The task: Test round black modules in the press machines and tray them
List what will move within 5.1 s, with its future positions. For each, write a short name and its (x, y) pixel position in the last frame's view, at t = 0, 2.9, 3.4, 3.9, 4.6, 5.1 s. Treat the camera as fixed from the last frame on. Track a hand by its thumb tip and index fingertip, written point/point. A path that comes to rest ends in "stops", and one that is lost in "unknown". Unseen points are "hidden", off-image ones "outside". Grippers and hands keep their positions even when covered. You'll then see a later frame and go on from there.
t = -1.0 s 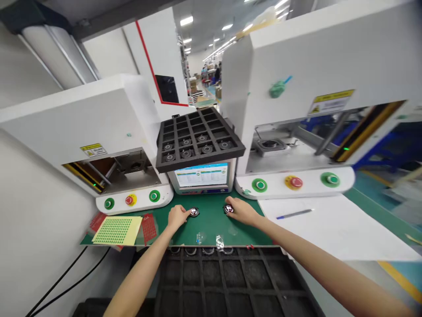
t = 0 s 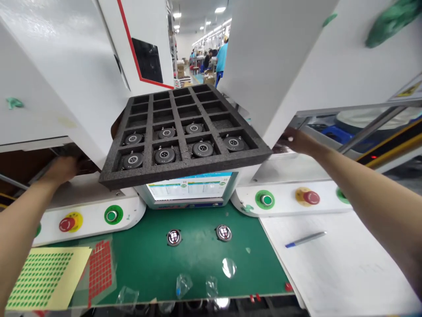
round black module: (224, 232) (280, 135) (279, 137) (276, 137) (286, 142) (286, 142)
round black module: (174, 237) hidden hidden hidden (63, 170) (63, 170)
round black module: (69, 170) (69, 170) (69, 170) (69, 170) (145, 261) outside
right hand: (279, 129)/(278, 130) (274, 135)/(275, 130) (270, 135)/(269, 132) (273, 133)/(274, 129) (184, 213)/(186, 207) outside

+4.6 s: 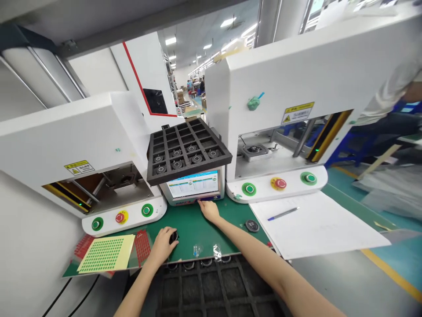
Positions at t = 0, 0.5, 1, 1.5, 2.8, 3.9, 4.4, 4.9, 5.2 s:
round black module: (173, 237) (184, 268) outside outside outside outside (186, 314) (192, 313) outside
clear protective film: (217, 253) (217, 253) (217, 253) (217, 253) (217, 253) (217, 253) (217, 253) (222, 266) outside
left hand: (176, 238)/(177, 230) (185, 279)/(176, 259) outside outside unknown
right hand: (196, 205)/(197, 202) (186, 261)/(186, 258) outside outside unknown

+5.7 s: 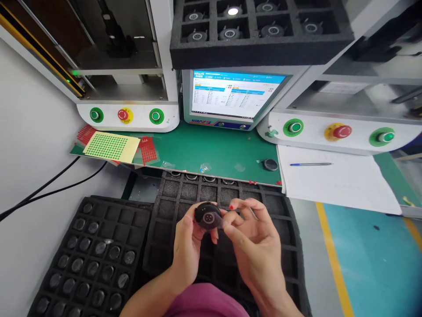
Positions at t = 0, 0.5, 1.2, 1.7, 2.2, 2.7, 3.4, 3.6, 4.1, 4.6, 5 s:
round black module: (208, 216) (208, 215) (210, 218) (209, 215) (235, 198) (253, 184) (249, 186) stops
round black module: (270, 165) (270, 165) (270, 165) (270, 165) (270, 165) (270, 165) (275, 152) (282, 152) (220, 232) (210, 250) (216, 256)
clear protective film: (214, 221) (214, 216) (212, 221) (212, 214) (238, 198) hidden hidden hidden hidden hidden hidden
left hand: (190, 212)/(214, 210) (211, 214)/(216, 209) (199, 221)/(218, 212) (215, 216)/(214, 215) (237, 201)/(235, 197) (254, 189)/(255, 187) (280, 162)/(284, 156) (299, 159)/(293, 153) (234, 237)/(228, 229) (211, 253)/(210, 247) (216, 258)/(222, 256)
right hand: (225, 222)/(243, 204) (223, 216)/(241, 203) (220, 221)/(240, 210) (225, 201)/(231, 202) (212, 212)/(216, 200) (213, 214)/(213, 218) (212, 213)/(212, 215) (214, 213)/(214, 217) (232, 215)/(228, 215) (227, 261)/(240, 262) (231, 263)/(245, 272)

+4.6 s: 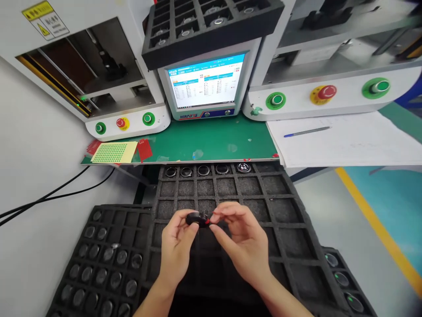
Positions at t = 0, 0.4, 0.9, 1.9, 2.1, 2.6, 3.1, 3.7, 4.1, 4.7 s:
round black module: (197, 219) (203, 222) (205, 225) (207, 225) (207, 226) (208, 225) (207, 227) (212, 237) (214, 237) (218, 232)
left hand: (198, 221)/(198, 217) (204, 225)/(208, 220) (204, 228)/(209, 221) (206, 228)/(209, 223) (206, 228)/(209, 223) (207, 228)/(210, 222) (207, 230)/(211, 224) (215, 240)/(218, 233) (218, 238)/(220, 232) (220, 234)/(225, 227)
right hand: (213, 225)/(221, 218) (218, 227)/(226, 225) (219, 229)/(222, 224) (220, 231)/(227, 227) (221, 231)/(226, 227) (221, 230)/(227, 225) (223, 230)/(231, 227) (227, 244)/(228, 212) (227, 234)/(226, 211) (234, 226)/(238, 207)

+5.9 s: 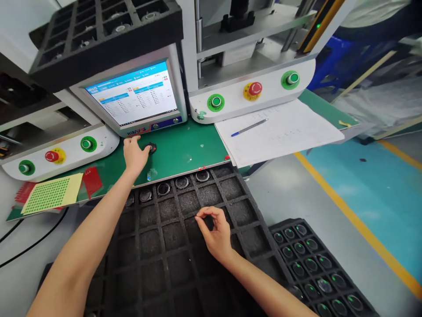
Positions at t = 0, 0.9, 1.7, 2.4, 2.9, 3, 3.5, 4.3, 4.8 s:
round black module: (202, 176) (191, 193) (154, 294) (158, 293) (162, 235) (172, 214) (194, 187) (165, 276) (137, 292)
clear protective film: hidden hidden (153, 300) (156, 299) (163, 237) (173, 214) (168, 233) (146, 301) (168, 175)
left hand: (152, 142)/(149, 140) (193, 199)/(194, 184) (151, 291)/(165, 263) (166, 295)/(170, 269) (159, 232)/(169, 221) (171, 213)/(177, 206) (197, 190)/(201, 184) (162, 271)/(177, 283) (134, 293)/(153, 280)
right hand: (199, 217)/(203, 216) (216, 227)/(225, 234) (174, 290)/(178, 285) (179, 287)/(183, 281) (180, 247)/(177, 243) (178, 250)/(173, 246) (179, 251)/(178, 247) (183, 298)/(185, 301) (168, 171)/(162, 155)

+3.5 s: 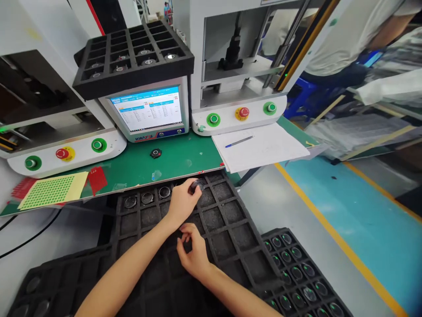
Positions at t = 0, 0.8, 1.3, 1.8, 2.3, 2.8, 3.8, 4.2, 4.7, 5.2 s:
round black module: (196, 186) (173, 248) (147, 263) (134, 276) (143, 298) (152, 289) (155, 286) (148, 272) (152, 277) (159, 278)
clear protective film: (176, 217) (168, 252) (172, 175) (156, 185) stops
left hand: (199, 187)/(202, 183) (174, 241)/(184, 256) (150, 260)/(162, 255) (140, 278)/(150, 262) outside/(159, 270) (172, 316)/(153, 263) outside/(161, 266) (149, 271)/(165, 268) (163, 275)/(175, 268) (170, 278)/(178, 278)
right hand: (182, 238)/(182, 234) (191, 261)/(201, 238) (173, 171)/(169, 157) (149, 224)/(152, 206) (157, 284)/(162, 231) (163, 289)/(180, 257) (155, 291)/(176, 251) (166, 260)/(165, 255) (160, 271)/(155, 270) (168, 270)/(162, 272)

